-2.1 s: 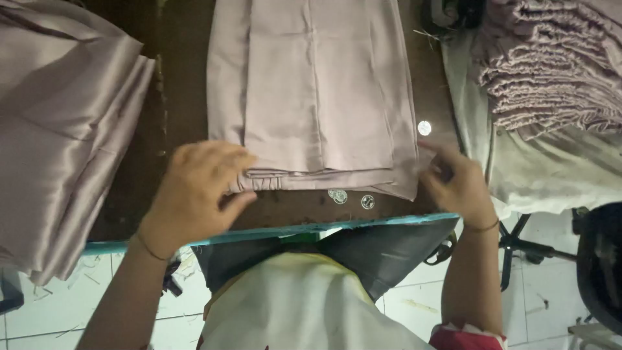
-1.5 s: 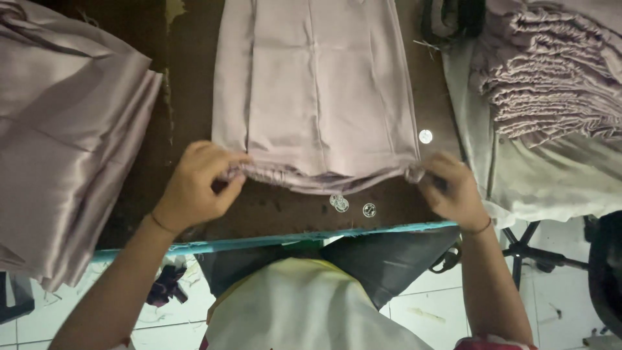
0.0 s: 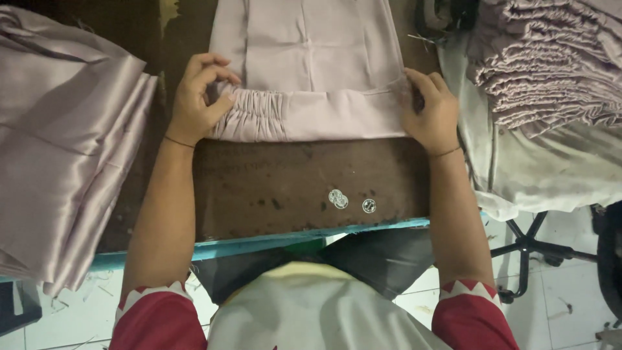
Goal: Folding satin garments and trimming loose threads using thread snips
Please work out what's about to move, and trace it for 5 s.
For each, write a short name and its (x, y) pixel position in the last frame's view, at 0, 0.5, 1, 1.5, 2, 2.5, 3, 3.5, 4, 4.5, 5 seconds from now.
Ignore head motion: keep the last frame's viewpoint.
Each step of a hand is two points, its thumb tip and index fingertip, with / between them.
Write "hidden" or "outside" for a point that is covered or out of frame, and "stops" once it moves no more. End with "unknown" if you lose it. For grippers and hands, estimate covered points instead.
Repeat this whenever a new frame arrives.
mauve satin trousers: (307, 70) (310, 72) (319, 69) (311, 69) (310, 84) (313, 96) (307, 98) (308, 96) (299, 81) (297, 67) (294, 60)
dark blue thread snips: (416, 97) (437, 94) (455, 89) (432, 106) (444, 124) (445, 162) (453, 159) (464, 159) stops
left hand: (228, 97)/(235, 85) (231, 107)/(238, 92) (245, 112)/(249, 86) (248, 124)/(245, 120) (238, 173)/(245, 172) (252, 212)/(246, 210) (244, 186)/(243, 162) (243, 142)/(249, 101) (250, 164)/(250, 137) (260, 181)/(280, 165) (249, 171)/(259, 168)
right hand: (404, 91)/(407, 71) (420, 83)/(417, 86) (438, 81)/(432, 83) (406, 109)/(406, 97) (412, 126)/(414, 126) (417, 172)/(415, 167) (436, 165)/(451, 153) (379, 152)/(373, 123) (385, 164)/(386, 144) outside outside

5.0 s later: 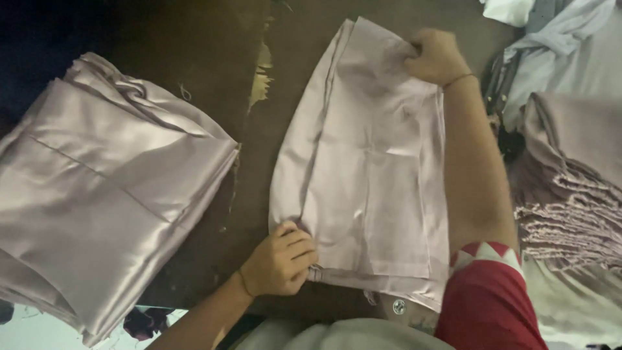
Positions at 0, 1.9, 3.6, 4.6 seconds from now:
mauve satin trousers: (364, 165) hidden (50, 197) (58, 210)
right hand: (411, 62)/(422, 59) (397, 336)/(390, 322) (228, 135)/(231, 124) (470, 290)/(475, 278)

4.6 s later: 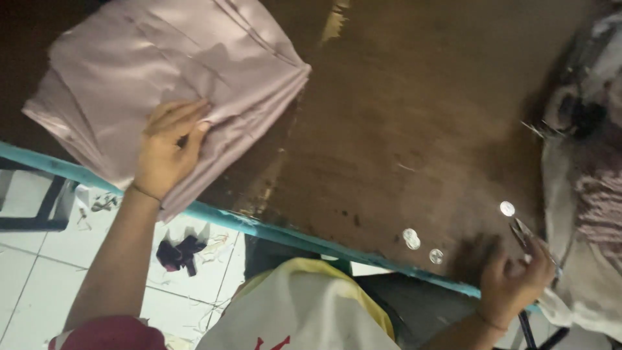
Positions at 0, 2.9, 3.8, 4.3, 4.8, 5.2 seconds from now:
mauve satin trousers: (170, 83) hidden hidden (205, 97) stops
mauve satin trousers: hidden outside outside outside outside (492, 143)
dark blue thread snips: (533, 245) outside hidden hidden hidden (564, 234)
left hand: (206, 124)/(212, 110) outside outside outside (603, 46)/(576, 52) (416, 125)/(439, 75)
right hand: (521, 253)/(530, 241) outside unknown

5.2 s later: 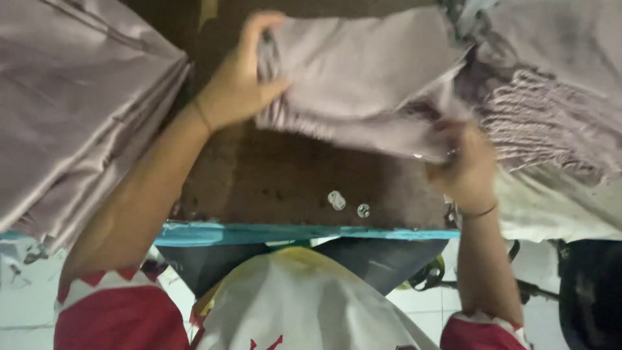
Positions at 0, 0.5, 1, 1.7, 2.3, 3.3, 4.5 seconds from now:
mauve satin trousers: (360, 83) (337, 110) (300, 113) (313, 115) (306, 106) stops
dark blue thread snips: (451, 156) (441, 148) (372, 167) (413, 45) (360, 104) (344, 125) (334, 129)
left hand: (284, 80)/(281, 22) (267, 115)/(262, 75) (247, 145)/(237, 118) (288, 63)/(277, 66) (308, 142)/(306, 137) (315, 131)/(311, 129) (315, 131)/(311, 126)
right hand: (434, 155)/(436, 138) (419, 144)/(438, 152) (359, 166)/(362, 149) (400, 28)/(412, 20) (346, 107)/(354, 102) (332, 131)/(346, 125) (321, 136)/(340, 127)

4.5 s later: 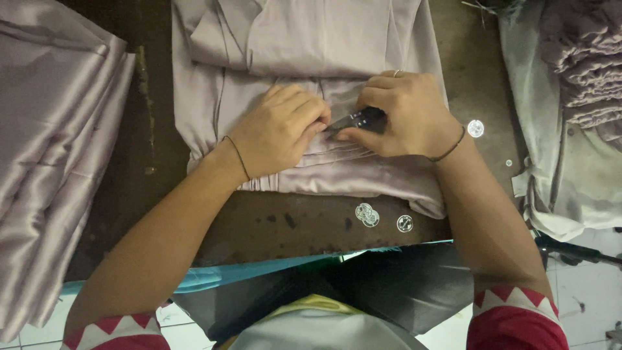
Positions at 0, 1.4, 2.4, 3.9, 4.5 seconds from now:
dark blue thread snips: (356, 120) (356, 123) (377, 111) (378, 106) (368, 108)
left hand: (329, 126)/(323, 120) (316, 147)/(321, 130) (320, 134)/(320, 125) (315, 126)/(320, 141) (316, 129)/(312, 148)
right hand: (339, 133)/(365, 115) (334, 134)/(366, 119) (353, 132)/(383, 110) (357, 129)/(357, 109) (346, 130)/(359, 104)

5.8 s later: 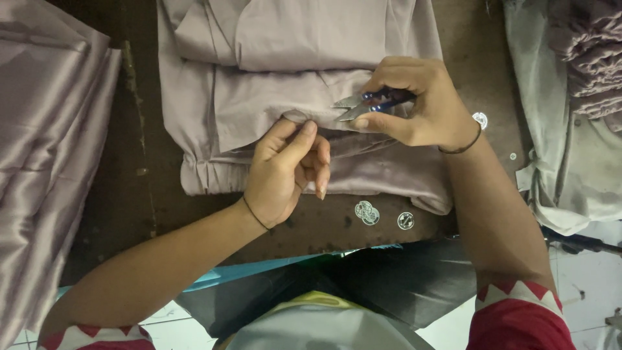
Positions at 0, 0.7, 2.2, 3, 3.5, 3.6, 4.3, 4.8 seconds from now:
mauve satin trousers: (299, 89) (303, 91) (310, 90) (300, 95) (299, 97) (294, 99) (273, 87) (282, 77)
dark blue thread snips: (371, 102) (418, 96) (410, 70) (362, 108) (366, 91) (366, 88) (283, 107) (288, 126)
left hand: (314, 127)/(312, 146) (354, 193)/(352, 194) (289, 96)/(294, 105) (249, 130)/(264, 144) (253, 129)/(248, 132) (249, 112)/(244, 108) (196, 75)/(204, 68) (179, 62)/(188, 62)
right hand: (351, 126)/(360, 100) (386, 136)/(390, 101) (403, 77)/(414, 86) (329, 116)/(325, 108) (340, 99)/(338, 91) (341, 94)/(340, 86) (264, 117)/(269, 100) (255, 126)/(263, 117)

